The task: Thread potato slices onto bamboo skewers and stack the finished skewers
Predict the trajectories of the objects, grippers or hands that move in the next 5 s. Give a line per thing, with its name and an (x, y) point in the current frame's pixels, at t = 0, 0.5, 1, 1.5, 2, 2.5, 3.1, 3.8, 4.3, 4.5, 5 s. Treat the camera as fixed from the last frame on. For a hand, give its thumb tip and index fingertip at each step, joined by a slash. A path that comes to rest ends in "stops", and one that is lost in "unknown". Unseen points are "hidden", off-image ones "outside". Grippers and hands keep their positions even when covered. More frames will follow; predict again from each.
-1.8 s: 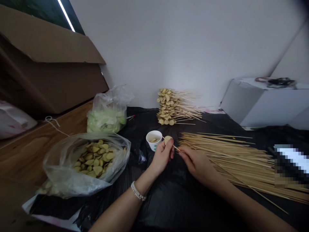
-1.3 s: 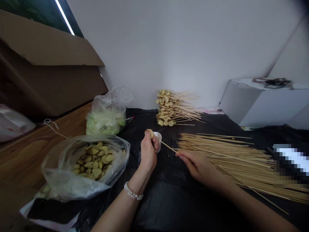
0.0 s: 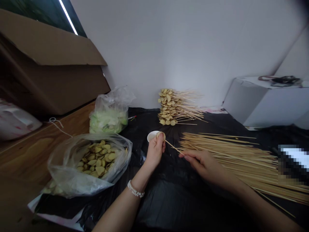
bamboo skewer: (173, 147) (174, 148) (176, 144) (179, 144) (179, 146) (180, 148) (182, 149) stops
round potato slice: (161, 136) (162, 137) (163, 134) (165, 137) (168, 138) (169, 140) (173, 143) (179, 146) stops
white paper cup: (153, 138) (153, 138) (153, 138) (153, 138) (153, 138) (153, 138) (153, 138) (153, 138) (153, 138) (153, 138) (163, 145)
left hand: (163, 133)/(164, 145) (165, 133)/(165, 145) (159, 131)/(168, 135) (166, 135)/(169, 139) (171, 137)/(173, 142) (173, 139)/(173, 144) (177, 141)/(177, 147) (183, 146)/(184, 152) (153, 132)/(154, 132) (154, 141)/(158, 136) (163, 149)/(169, 144)
right hand: (185, 156)/(179, 161) (183, 156)/(179, 161) (186, 153)/(180, 156) (193, 153)/(185, 150) (192, 156)/(188, 159) (188, 154)/(188, 162) (190, 155)/(187, 160) (186, 152)/(184, 159) (189, 150)/(186, 153) stops

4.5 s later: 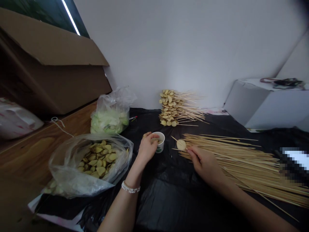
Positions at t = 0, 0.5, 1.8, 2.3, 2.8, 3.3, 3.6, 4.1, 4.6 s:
round potato slice: hidden hidden hidden hidden hidden hidden (156, 134) (163, 135) (164, 135)
white paper cup: (159, 142) (165, 146) (165, 148) (165, 145) (160, 138) stops
left hand: (156, 142)/(159, 137) (165, 150)/(170, 145) (166, 153)/(169, 144) (166, 149)/(164, 147) (160, 138)/(158, 138) (159, 137)/(160, 131) (157, 136)/(159, 129) (163, 133)/(164, 133) (165, 135)/(165, 134)

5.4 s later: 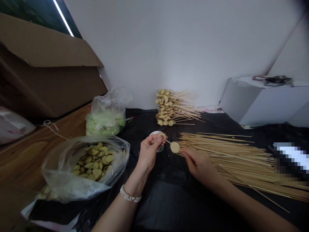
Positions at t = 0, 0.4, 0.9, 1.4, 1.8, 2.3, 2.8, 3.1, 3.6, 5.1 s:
bamboo skewer: (180, 151) (181, 149) (179, 152) (179, 154) (179, 154) (180, 153) (179, 151) (180, 153) (181, 151) (176, 156)
round potato slice: (175, 148) (176, 146) (174, 149) (174, 151) (173, 150) (175, 151) (174, 148) (174, 149) (175, 147) (170, 153)
round potato slice: (162, 137) (163, 136) (162, 138) (163, 140) (164, 141) (166, 142) (164, 140) (164, 142) (166, 142) (158, 140)
left hand: (164, 138)/(164, 136) (164, 135)/(167, 140) (160, 135)/(162, 146) (162, 137)/(163, 149) (164, 138)/(164, 149) (167, 139)/(166, 151) (165, 139)/(167, 152) (168, 140)/(166, 152) (170, 141)/(169, 153) (153, 135)/(165, 141)
right hand: (184, 154)/(179, 156) (185, 153)/(179, 152) (183, 156)/(177, 155) (182, 155)/(180, 163) (183, 156)/(178, 160) (184, 156)/(177, 158) (183, 155)/(177, 156) (184, 156)/(178, 159) (185, 154)/(180, 158) (179, 161)/(178, 167)

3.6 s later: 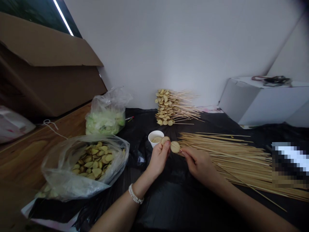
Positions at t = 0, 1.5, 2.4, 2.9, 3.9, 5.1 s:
bamboo skewer: (180, 150) (175, 156) (175, 155) (184, 143) (181, 146) (177, 151)
round potato slice: (175, 147) (170, 152) (170, 151) (180, 139) (177, 142) (172, 148)
round potato slice: (166, 141) (157, 139) (164, 143) (175, 131) (171, 135) (165, 142)
white paper cup: (155, 139) (155, 139) (155, 139) (155, 139) (159, 145) (158, 143)
left hand: (169, 141)/(168, 152) (153, 135)/(164, 141) (163, 139)/(177, 145) (147, 131)/(153, 131) (158, 150)/(161, 142) (155, 134)/(154, 133)
right hand: (184, 153)/(180, 158) (178, 160)/(178, 167) (177, 159)/(177, 167) (186, 147)/(184, 152) (183, 150)/(181, 154) (180, 155)/(180, 163)

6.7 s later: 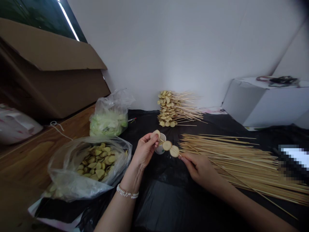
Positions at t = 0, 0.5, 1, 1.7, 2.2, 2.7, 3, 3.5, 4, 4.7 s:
bamboo skewer: (179, 155) (179, 156) (179, 157) (180, 154) (185, 146) (189, 131) (186, 121) (177, 118) (177, 124) (180, 123)
round potato slice: (174, 151) (174, 152) (173, 153) (175, 150) (181, 141) (184, 129) (182, 121) (173, 117) (172, 125) (173, 124)
round potato slice: (167, 146) (167, 146) (167, 146) (168, 143) (176, 134) (178, 125) (177, 119) (168, 116) (167, 125) (168, 123)
round potato slice: (156, 135) (157, 136) (158, 137) (161, 135) (169, 126) (170, 122) (170, 118) (162, 114) (161, 126) (162, 123)
left hand: (159, 136)/(158, 138) (161, 137)/(159, 140) (162, 138)/(161, 140) (164, 138)/(163, 141) (181, 150)/(179, 155) (189, 164)/(185, 168) (187, 166)/(184, 168) (186, 165)/(182, 168) stops
right hand: (183, 159)/(181, 166) (181, 159)/(180, 168) (181, 160)/(180, 168) (183, 158)/(181, 165) (188, 149)/(184, 152) (190, 132)/(190, 135) (187, 122)/(186, 123) (178, 118)/(176, 119) (176, 124)/(174, 126) (185, 124)/(183, 125)

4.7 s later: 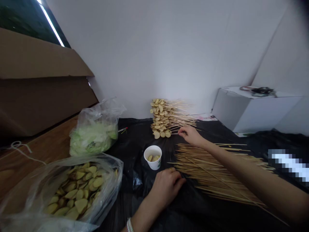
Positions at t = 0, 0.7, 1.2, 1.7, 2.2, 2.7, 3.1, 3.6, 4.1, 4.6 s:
white paper cup: (153, 157) (153, 157) (153, 157) (153, 157) (160, 160) (164, 163) (163, 164) (163, 166) (163, 163) (155, 158)
left hand: (184, 180)/(181, 184) (183, 178)/(180, 182) (183, 178)/(180, 182) (161, 162)/(165, 172) (153, 154)/(156, 151) (156, 157)/(160, 153) (158, 166)/(165, 157) (158, 170)/(167, 161) (162, 164)/(164, 162) (155, 155)/(155, 155)
right hand: (180, 134)/(178, 135) (209, 155)/(206, 158) (204, 159)/(203, 163) (196, 153)/(194, 155) (186, 168)/(175, 158) (186, 174)/(170, 167) (182, 176)/(169, 170) (179, 177)/(169, 172) (180, 176)/(167, 165) (183, 172)/(171, 162)

